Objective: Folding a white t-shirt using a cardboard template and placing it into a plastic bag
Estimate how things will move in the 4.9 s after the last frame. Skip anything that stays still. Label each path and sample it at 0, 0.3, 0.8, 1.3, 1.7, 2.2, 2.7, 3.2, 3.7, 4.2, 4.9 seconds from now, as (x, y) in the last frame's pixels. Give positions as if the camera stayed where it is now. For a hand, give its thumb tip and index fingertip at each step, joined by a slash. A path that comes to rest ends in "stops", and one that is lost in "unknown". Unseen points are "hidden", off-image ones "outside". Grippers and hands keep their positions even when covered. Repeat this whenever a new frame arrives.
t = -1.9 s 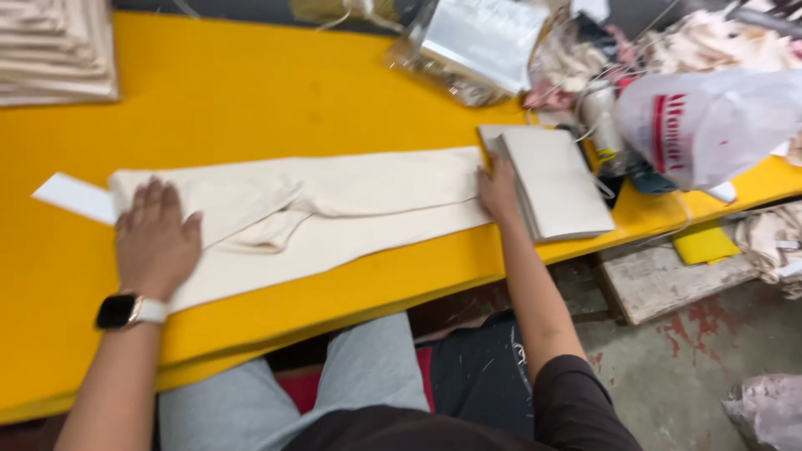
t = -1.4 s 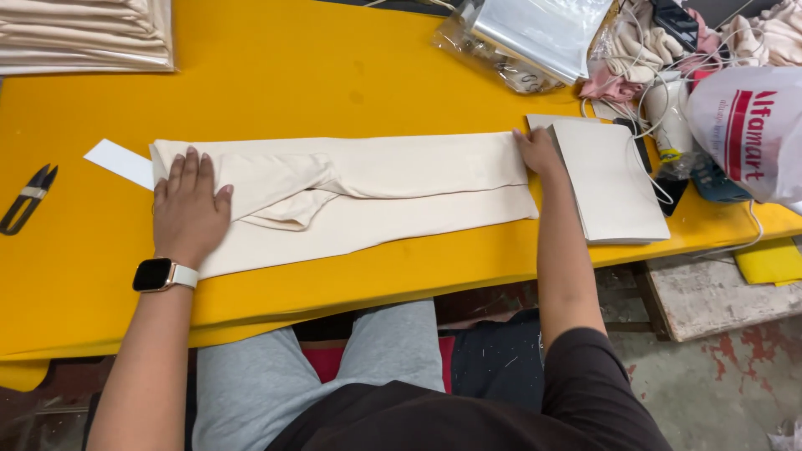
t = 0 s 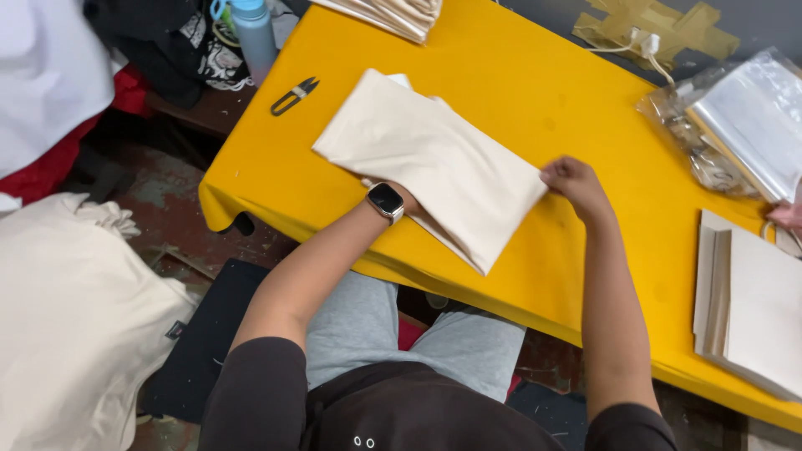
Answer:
cream t-shirt with hang tag: (432, 165) (507, 215) (491, 207) (490, 201) (513, 202) (508, 205) (501, 199) (488, 200) (501, 195) (497, 198) (493, 189)
left hand: (393, 132)/(387, 121) (459, 134)/(455, 134) (471, 150)/(445, 155) (454, 134)/(449, 129) (465, 258)/(454, 247) (440, 188)/(437, 176) (447, 147)/(443, 134) (464, 132)/(446, 134) (448, 121)/(441, 122) (447, 151)/(446, 138) (447, 131)/(442, 132)
right hand: (540, 174)/(543, 169) (586, 295)/(583, 299) (538, 156)/(541, 152) (540, 146)/(546, 148) (591, 220)/(585, 230) (531, 179)/(528, 164) (478, 146)/(474, 134) (535, 150)/(541, 151) (580, 137)/(574, 148) (554, 171)/(558, 159) (543, 146)/(548, 152)

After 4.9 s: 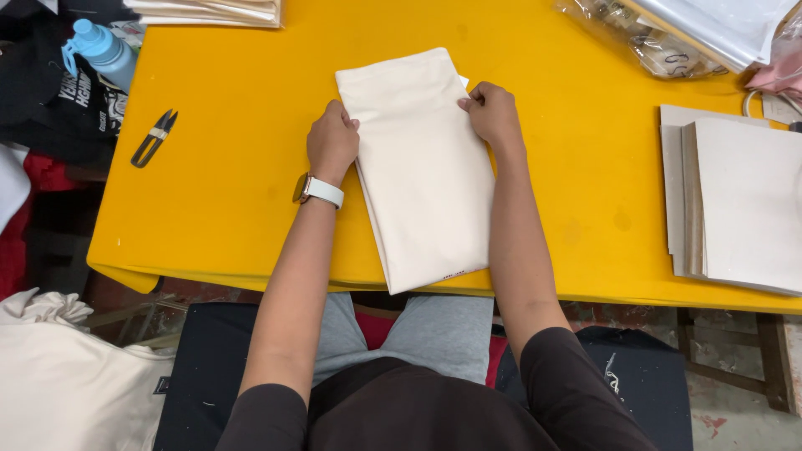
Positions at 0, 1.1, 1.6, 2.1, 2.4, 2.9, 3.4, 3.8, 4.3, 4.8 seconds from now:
cream t-shirt with hang tag: (419, 170) (420, 164) (502, 59) (459, 180) (463, 182) (441, 153) (442, 150) (436, 146) (442, 145) (450, 155)
left hand: (350, 122)/(344, 126) (348, 105)/(342, 108) (402, 77)/(371, 69) (422, 264)/(453, 263) (451, 219)/(453, 210) (455, 201)/(447, 205) (445, 237)/(457, 228) (510, 184)/(500, 185) (506, 195)/(499, 200) (493, 271)/(497, 260)
right hand: (463, 103)/(471, 108) (468, 84)/(477, 75) (607, 45)/(644, 14) (480, 273)/(479, 259) (472, 271)/(474, 252) (444, 233)/(443, 218) (471, 214)/(462, 212) (527, 169)/(526, 157) (533, 188)/(538, 185) (522, 239)/(520, 231)

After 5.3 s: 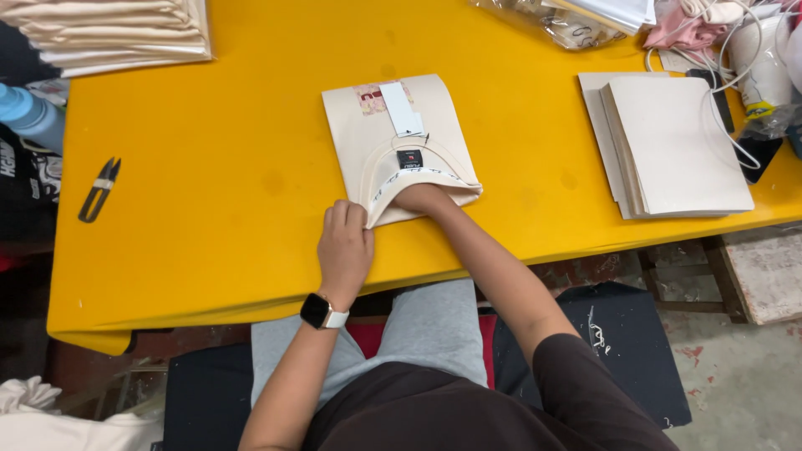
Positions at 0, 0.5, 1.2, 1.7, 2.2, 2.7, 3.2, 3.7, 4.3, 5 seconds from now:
cream t-shirt with hang tag: (400, 144) (397, 144) (395, 145) (397, 146) (401, 140) (459, 196) (427, 196) (328, 73) (388, 99) (426, 149)
stack of clear plastic bags: (608, 14) (608, 14) (608, 14) (608, 14) (608, 14) (608, 14) (608, 14) (608, 14) (608, 14) outside
left hand: (361, 231)/(362, 228) (360, 228)/(368, 226) (390, 218)/(375, 174) (395, 231)/(390, 193) (424, 193)/(426, 168) (474, 154)/(462, 119) (441, 172)/(430, 144) (289, 108)/(282, 109) (328, 130)/(317, 120) (324, 130)/(324, 135)
right hand: (365, 190)/(372, 188) (360, 206)/(357, 190) (471, 200)/(472, 191) (477, 198)/(499, 171) (473, 231)/(478, 217) (479, 224)/(494, 204) (451, 220)/(462, 200) (355, 104)/(357, 88) (440, 106)/(451, 95) outside/(592, 3)

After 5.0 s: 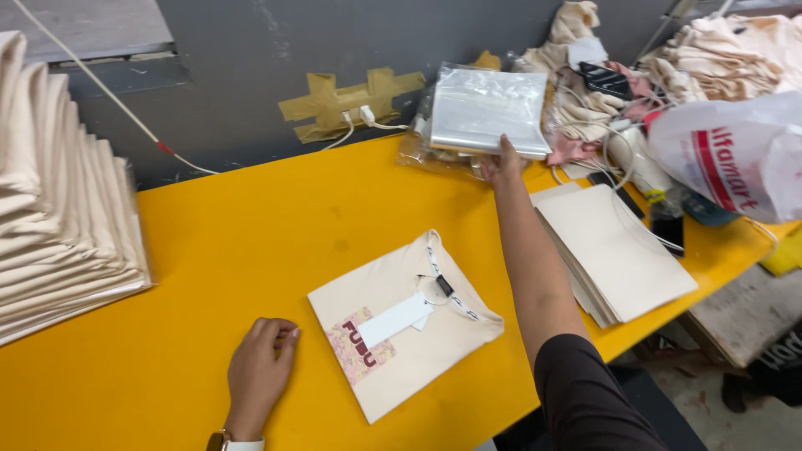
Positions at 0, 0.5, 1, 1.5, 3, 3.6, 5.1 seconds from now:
stack of clear plastic bags: (489, 110) (477, 110) (288, 209) (215, 312) stops
bunch of white paper sheets: hidden hidden (493, 107) (494, 104) (299, 233) stops
white wrapping paper sheet: hidden hidden hidden hidden (300, 171) (375, 232) (222, 424)
left hand: (295, 333)/(295, 334) (294, 328)/(296, 329) (294, 322)/(295, 322) (298, 319)/(299, 322) (265, 315)/(263, 306) (297, 318)/(276, 290) outside
right hand: (505, 133)/(498, 145) (503, 122)/(530, 129) (342, 201)/(341, 203) (486, 139)/(481, 134) (338, 176)/(347, 170) (398, 167)/(402, 165) (410, 296)/(405, 275)

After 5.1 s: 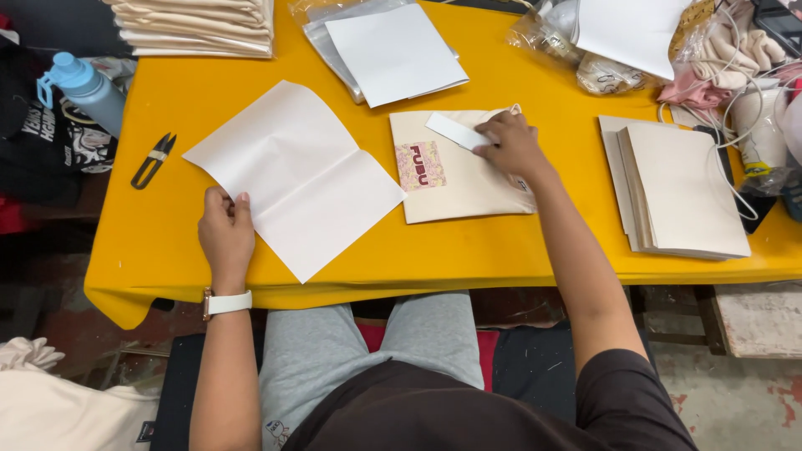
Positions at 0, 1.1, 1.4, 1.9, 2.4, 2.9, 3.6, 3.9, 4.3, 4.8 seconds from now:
cream t-shirt with hang tag: (461, 165) (502, 184) (590, 188) (458, 206) (456, 205) (455, 210) (468, 209) stops
white wrapping paper sheet: (294, 178) (319, 205) (379, 202) (345, 197) (338, 195) (394, 155) (415, 196) (415, 201) stops
left hand: (235, 196)/(232, 199) (309, 144)/(324, 139) (401, 202)/(397, 164) (320, 201)/(278, 180) (315, 218)/(280, 176) (414, 193)/(415, 152) (457, 221)/(466, 195) (453, 241)/(469, 238) (434, 219)/(425, 178) (415, 198)/(418, 159)
right hand: (475, 149)/(478, 131) (539, 201)/(544, 179) (625, 228)/(630, 209) (500, 221)/(503, 203) (496, 217)/(500, 201) (479, 201)/(508, 160) (460, 186)/(460, 162) (439, 205)/(431, 187) (497, 170)/(499, 147) (442, 209)/(438, 184)

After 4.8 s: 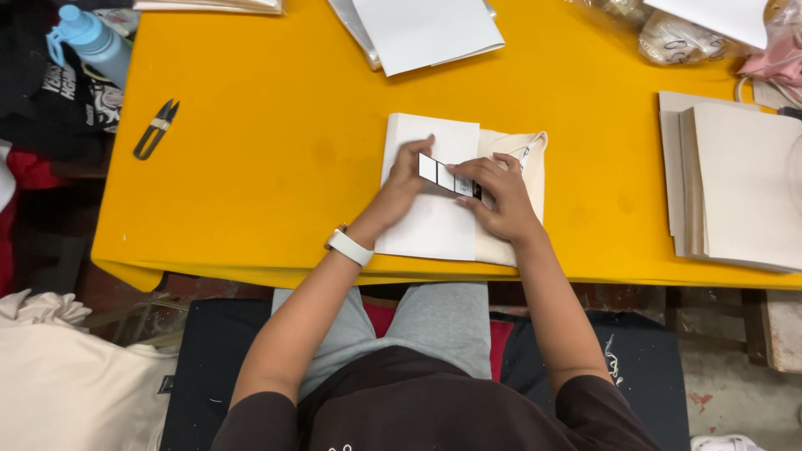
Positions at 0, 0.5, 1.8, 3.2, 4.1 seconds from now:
left hand: (425, 185)/(431, 141) (420, 161)/(415, 129) (445, 201)/(438, 158) (444, 199)/(438, 159) (207, 102)/(160, 84)
right hand: (454, 200)/(451, 171) (442, 211)/(448, 185) (558, 152)/(540, 127) (541, 263)/(545, 261) (547, 257)/(540, 257)

